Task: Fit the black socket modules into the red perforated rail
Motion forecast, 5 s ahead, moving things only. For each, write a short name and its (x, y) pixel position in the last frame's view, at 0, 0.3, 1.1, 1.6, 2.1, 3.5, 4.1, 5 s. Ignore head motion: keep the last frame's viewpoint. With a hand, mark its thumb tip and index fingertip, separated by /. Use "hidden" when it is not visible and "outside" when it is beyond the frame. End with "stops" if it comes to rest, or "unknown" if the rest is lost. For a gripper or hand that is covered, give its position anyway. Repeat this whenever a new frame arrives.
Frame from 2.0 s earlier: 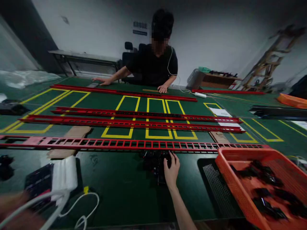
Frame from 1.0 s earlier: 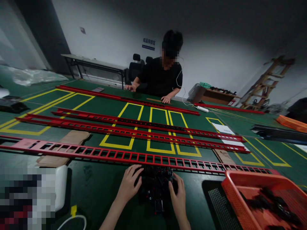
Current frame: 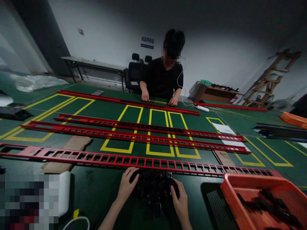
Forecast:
black socket module: hidden (174, 187) (176, 185) (180, 182) (180, 183) (149, 160) (148, 161) (146, 163)
left hand: (137, 175)/(139, 171) (137, 175)/(138, 170) (133, 161)/(133, 155) (137, 171)/(141, 163) (140, 174)/(141, 167) stops
right hand: (172, 186)/(171, 180) (173, 185)/(173, 179) (177, 184)/(177, 180) (182, 183)/(180, 176) (182, 183)/(181, 177) (147, 164)/(146, 155) (145, 165)/(145, 157) (147, 168)/(142, 162)

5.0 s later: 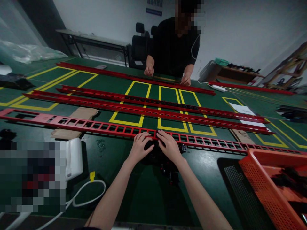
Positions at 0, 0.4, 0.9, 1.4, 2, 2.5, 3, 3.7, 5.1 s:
black socket module: hidden hidden hidden hidden hidden hidden (163, 144) (170, 136) (171, 134)
right hand: (160, 140)/(155, 134) (160, 139)/(155, 134) (158, 145)/(154, 135) (158, 141)/(155, 135) (162, 141)/(159, 138) (160, 150)/(157, 143) (161, 146)/(158, 140) (174, 133)/(169, 128) (172, 139)/(169, 131)

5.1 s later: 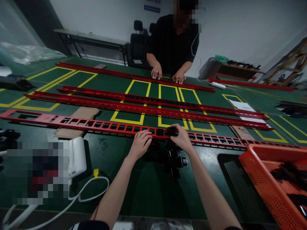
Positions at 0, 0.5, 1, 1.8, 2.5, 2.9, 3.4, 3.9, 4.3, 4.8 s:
right hand: (173, 137)/(170, 128) (172, 137)/(168, 129) (172, 136)/(167, 129) (169, 136)/(165, 132) (167, 136)/(164, 135) (167, 138)/(164, 135) stops

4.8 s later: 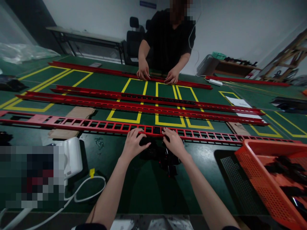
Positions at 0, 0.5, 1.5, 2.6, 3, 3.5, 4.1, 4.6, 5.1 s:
black socket module: hidden hidden (152, 142) (180, 128) (176, 129) (174, 130) stops
left hand: (148, 141)/(145, 138) (148, 142)/(146, 138) (151, 138)/(150, 137) (147, 138)/(149, 130) (148, 139)/(149, 130) unknown
right hand: (164, 137)/(160, 133) (164, 137)/(160, 133) (152, 146)/(150, 134) (180, 132)/(178, 122) (178, 133)/(174, 123) (176, 134)/(171, 125) stops

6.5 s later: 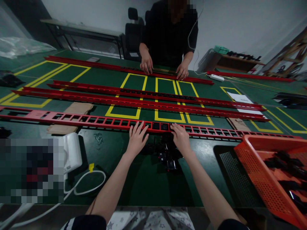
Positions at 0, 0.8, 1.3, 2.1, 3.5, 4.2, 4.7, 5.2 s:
black socket module: hidden hidden hidden hidden (165, 138) (165, 138) (182, 127) (184, 126)
right hand: (174, 131)/(168, 127) (173, 131)/(169, 128) (176, 136)/(169, 127) (178, 133)/(169, 128) (175, 133)/(168, 130) (164, 140)/(163, 134) (179, 130)/(178, 121) (181, 128)/(180, 121)

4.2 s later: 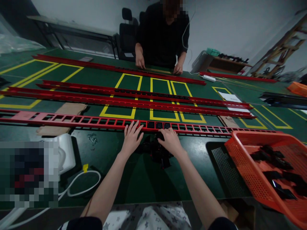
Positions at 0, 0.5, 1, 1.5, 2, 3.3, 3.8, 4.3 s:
black socket module: (160, 136) (176, 125) (178, 124) (176, 126) stops
right hand: (159, 138)/(158, 132) (173, 128)/(172, 119) (175, 126)/(174, 119) (174, 128)/(171, 121) (172, 128)/(170, 121) (178, 131)/(171, 126) (175, 130)/(171, 126) (174, 131)/(171, 125)

